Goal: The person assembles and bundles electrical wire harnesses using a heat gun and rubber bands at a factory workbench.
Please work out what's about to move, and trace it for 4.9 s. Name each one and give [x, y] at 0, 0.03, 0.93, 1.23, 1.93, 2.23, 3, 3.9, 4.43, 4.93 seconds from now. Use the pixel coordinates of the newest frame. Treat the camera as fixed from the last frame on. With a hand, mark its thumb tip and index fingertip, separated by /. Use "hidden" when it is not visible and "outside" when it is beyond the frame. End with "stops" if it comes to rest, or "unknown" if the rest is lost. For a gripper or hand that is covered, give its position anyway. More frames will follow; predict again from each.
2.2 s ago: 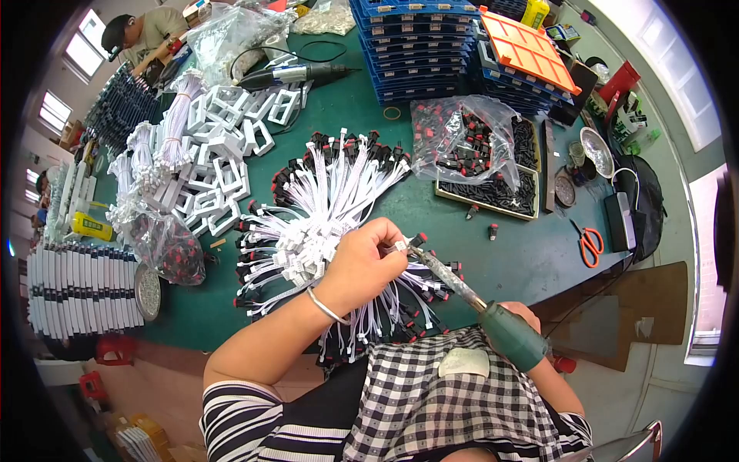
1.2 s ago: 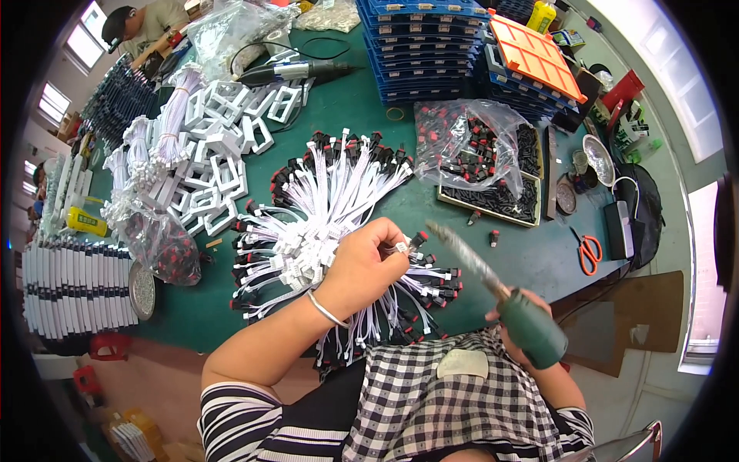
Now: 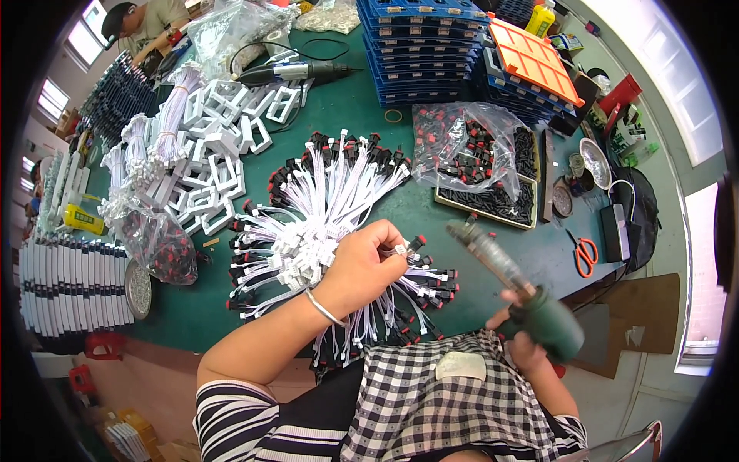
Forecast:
green soldering gun: [538, 310] [547, 302] [439, 220] [438, 219] [512, 272] [508, 329] [540, 305] [445, 217] stops
white wire with red and black switch: [415, 244] [416, 244] [417, 260] [416, 261] [414, 250] [419, 248] [420, 250] [417, 256] stops
left hand: [404, 256]/[399, 252] [403, 256]/[399, 253] [395, 270]/[392, 266] [396, 271]/[394, 267] [398, 263]/[395, 258] [401, 260]/[397, 256] [402, 261]/[396, 257] [395, 268]/[396, 262] stops
right hand: [512, 324]/[504, 302] [521, 318]/[509, 295] [425, 267]/[423, 248] [424, 266]/[420, 246] [485, 277]/[484, 255] [485, 342]/[491, 325] [509, 318]/[504, 296] [427, 263]/[423, 245] [425, 263]/[427, 242] [422, 268]/[427, 247]

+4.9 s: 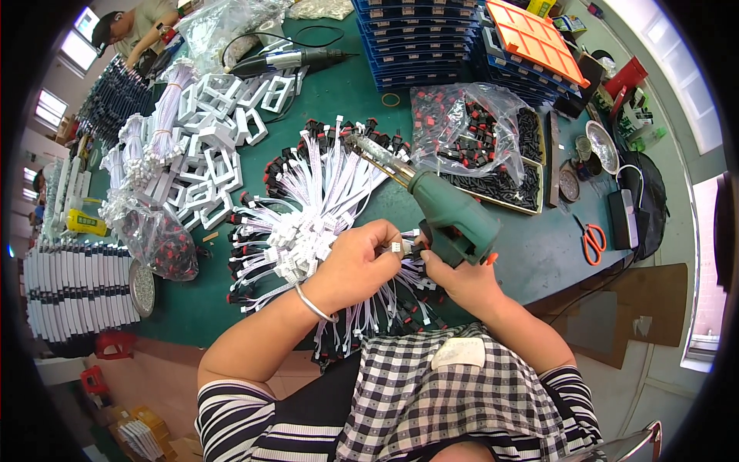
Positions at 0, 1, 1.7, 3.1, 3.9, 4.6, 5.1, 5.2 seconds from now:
green soldering gun: [443, 202] [452, 207] [443, 214] [432, 247] [454, 228] [626, 269] [580, 214] [570, 209]
white wire with red and black switch: [415, 247] [421, 249] [419, 251] [407, 258] [412, 262] hidden hidden hidden
red and black push-button switch: [475, 205] [475, 205] [475, 205] [475, 205] [475, 205] [471, 202] [518, 249] [508, 248]
left hand: [391, 255]/[393, 252] [399, 260]/[399, 247] [397, 257]/[397, 235] [400, 262]/[399, 248] [387, 264]/[394, 249] [459, 220]/[465, 210] [512, 257]/[504, 208] [501, 255]/[489, 207]
right hand: [422, 256]/[426, 235] [429, 259]/[431, 239] [422, 264]/[433, 228] [422, 273]/[433, 240] [428, 266]/[434, 241] [587, 272]/[612, 241] [515, 256]/[532, 210] [507, 259]/[529, 206]

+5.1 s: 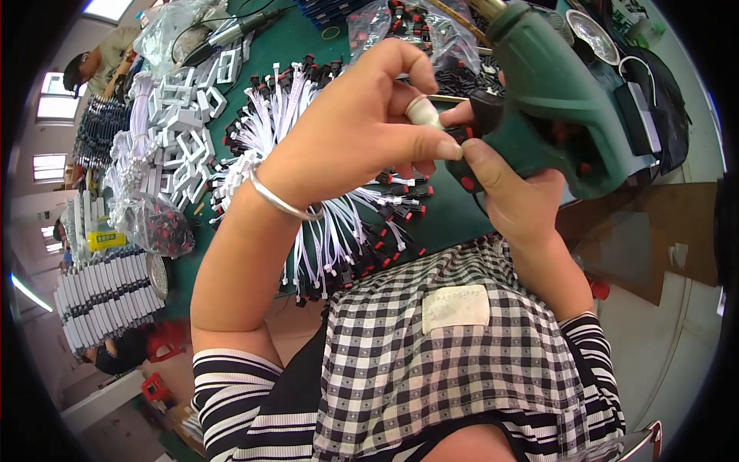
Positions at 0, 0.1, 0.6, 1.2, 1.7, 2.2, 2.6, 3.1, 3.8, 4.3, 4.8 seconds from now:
green soldering gun: [545, 79] [527, 73] [506, 81] [466, 103] [450, 112] [414, 111] [400, 105] [390, 106] [377, 107] [373, 106] [448, 140]
red and black push-button switch: [460, 135] [445, 137] [448, 140] [420, 152] [404, 152] [367, 165] [363, 164] [359, 162] stops
white wire with connector: hidden hidden hidden hidden [357, 189] [351, 184] [348, 179] stops
left hand: [457, 149]/[434, 91] [440, 148]/[416, 96] [351, 176]/[351, 164] [338, 175]/[341, 166] [340, 196]/[350, 182] [343, 190]/[346, 177] [345, 184]/[348, 175] [345, 186]/[342, 181] [344, 185]/[340, 186] [346, 186]/[341, 185] [350, 181]/[344, 183]
right hand: [465, 148]/[475, 86] [455, 154]/[470, 83] [455, 149]/[464, 102] [434, 167]/[421, 132] [413, 168]/[401, 138] [378, 180]/[372, 157] [372, 173]/[372, 154] [368, 171]/[368, 153] [361, 171]/[362, 154] [362, 170]/[362, 152] [428, 178]/[419, 154]

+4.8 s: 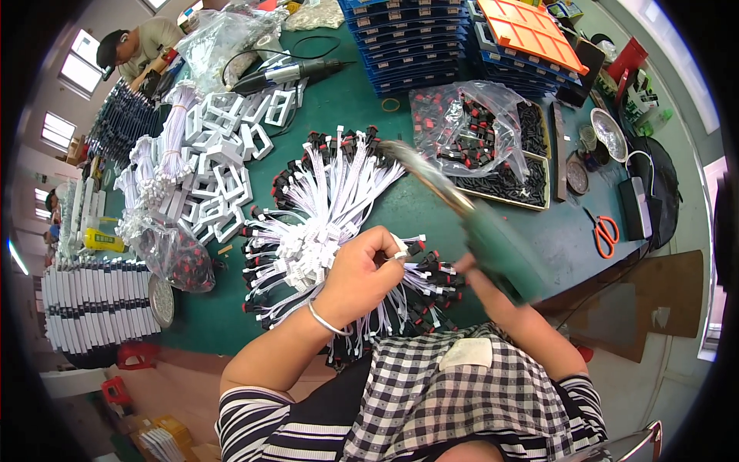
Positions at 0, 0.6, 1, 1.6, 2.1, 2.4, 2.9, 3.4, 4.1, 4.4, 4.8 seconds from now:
green soldering gun: [492, 238] [514, 316] [511, 316] [453, 198] [442, 201] [436, 205] [435, 208] [425, 214] [452, 236] [444, 211] [442, 195]
white wire with connector: [398, 255] [400, 251] [400, 249] [399, 261] [391, 253] [390, 262] [399, 261] [399, 265] [393, 258] [385, 253] [393, 272]
left hand: [402, 261]/[396, 261] [403, 258]/[394, 258] [404, 256]/[394, 257] [398, 267]/[391, 265] [395, 263]/[393, 256] [391, 267]/[388, 262] [399, 269]/[393, 258] [401, 270]/[394, 256] [399, 265]/[395, 250] [394, 262]/[399, 254] [393, 285]/[400, 271]
right hand: [470, 267]/[466, 246] [493, 330]/[500, 304] [494, 327]/[495, 311] [436, 255]/[432, 228] [426, 259]/[423, 242] [424, 260]/[421, 242] [423, 265]/[422, 240] [422, 266]/[420, 246] [431, 270]/[427, 240] [421, 266]/[422, 244] [422, 251]/[421, 237]

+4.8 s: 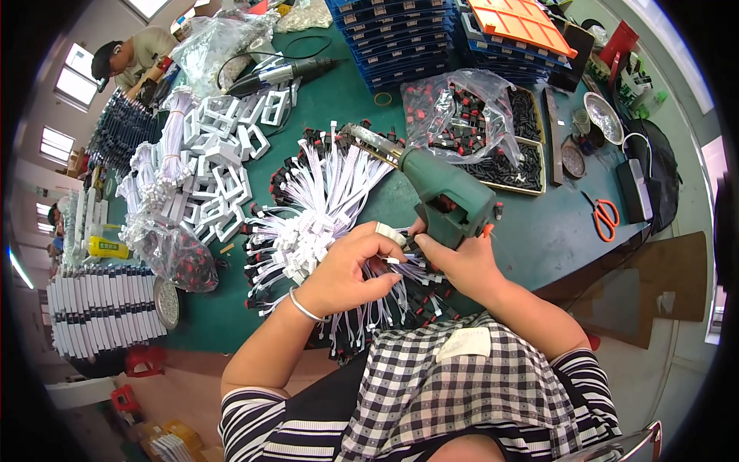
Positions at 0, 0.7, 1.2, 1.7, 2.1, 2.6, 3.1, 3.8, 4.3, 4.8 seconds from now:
green soldering gun: [436, 182] [429, 184] [427, 184] [532, 305] [519, 304] [519, 308] [434, 199] [439, 194] [443, 197] [438, 203]
white wire with connector: [391, 261] [395, 253] [394, 252] [402, 237] [400, 236] [400, 235] [397, 248] [401, 245] [405, 243] [399, 241]
left hand: [392, 274]/[398, 260] [397, 259]/[389, 257] [398, 254]/[391, 254] [403, 243]/[397, 243] [402, 242]/[395, 242] [401, 242]/[395, 242] [396, 255]/[391, 252] [398, 254]/[395, 243] [400, 254]/[401, 226] [396, 249]/[400, 228]
right hand: [419, 238]/[418, 225] [419, 239]/[420, 234] [418, 238]/[420, 230] [514, 305]/[519, 283] [499, 310]/[501, 298] [500, 315]/[503, 293] [425, 252]/[420, 225] [422, 249]/[423, 230] [423, 253]/[423, 235] [421, 256]/[424, 236]

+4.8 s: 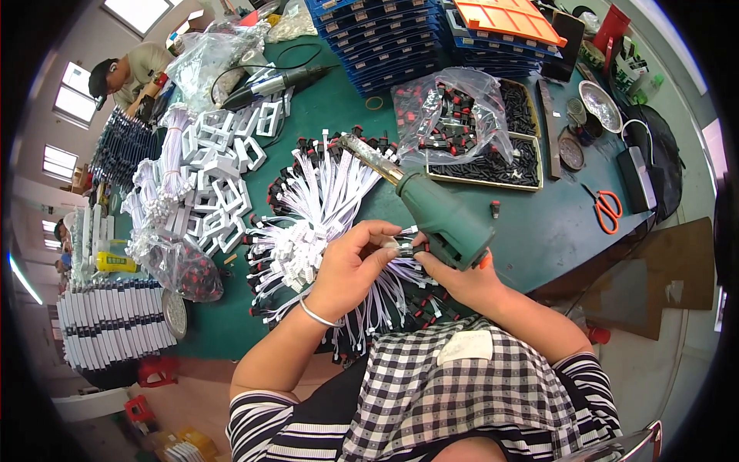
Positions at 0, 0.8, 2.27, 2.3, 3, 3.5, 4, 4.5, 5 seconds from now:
green soldering gun: [432, 206] [423, 208] [637, 213] [637, 213] [542, 207] [534, 194] [502, 200] [485, 245] [464, 207]
red and black push-button switch: [495, 209] [495, 209] hidden hidden [489, 248] [483, 245] [451, 252] [444, 254] [439, 245]
white wire with connector: [395, 245] [387, 265] hidden hidden hidden hidden hidden hidden hidden
white wire with connector: hidden hidden hidden hidden hidden [403, 233] [420, 259] [410, 262] [415, 253]
left hand: [392, 253]/[395, 232] [384, 263]/[385, 258] [486, 214]/[491, 204] [488, 215]/[494, 204] [414, 226]/[420, 210] [388, 240]/[392, 226] [411, 269]/[411, 258] [406, 264]/[413, 250] [416, 263]/[413, 254]
right hand: [417, 260]/[419, 240] [414, 260]/[413, 241] [588, 223]/[610, 189] [586, 225]/[608, 191] [494, 258]/[499, 221] [492, 250]/[489, 228] [459, 262]/[454, 236] [453, 260]/[451, 236] [447, 253]/[440, 229]

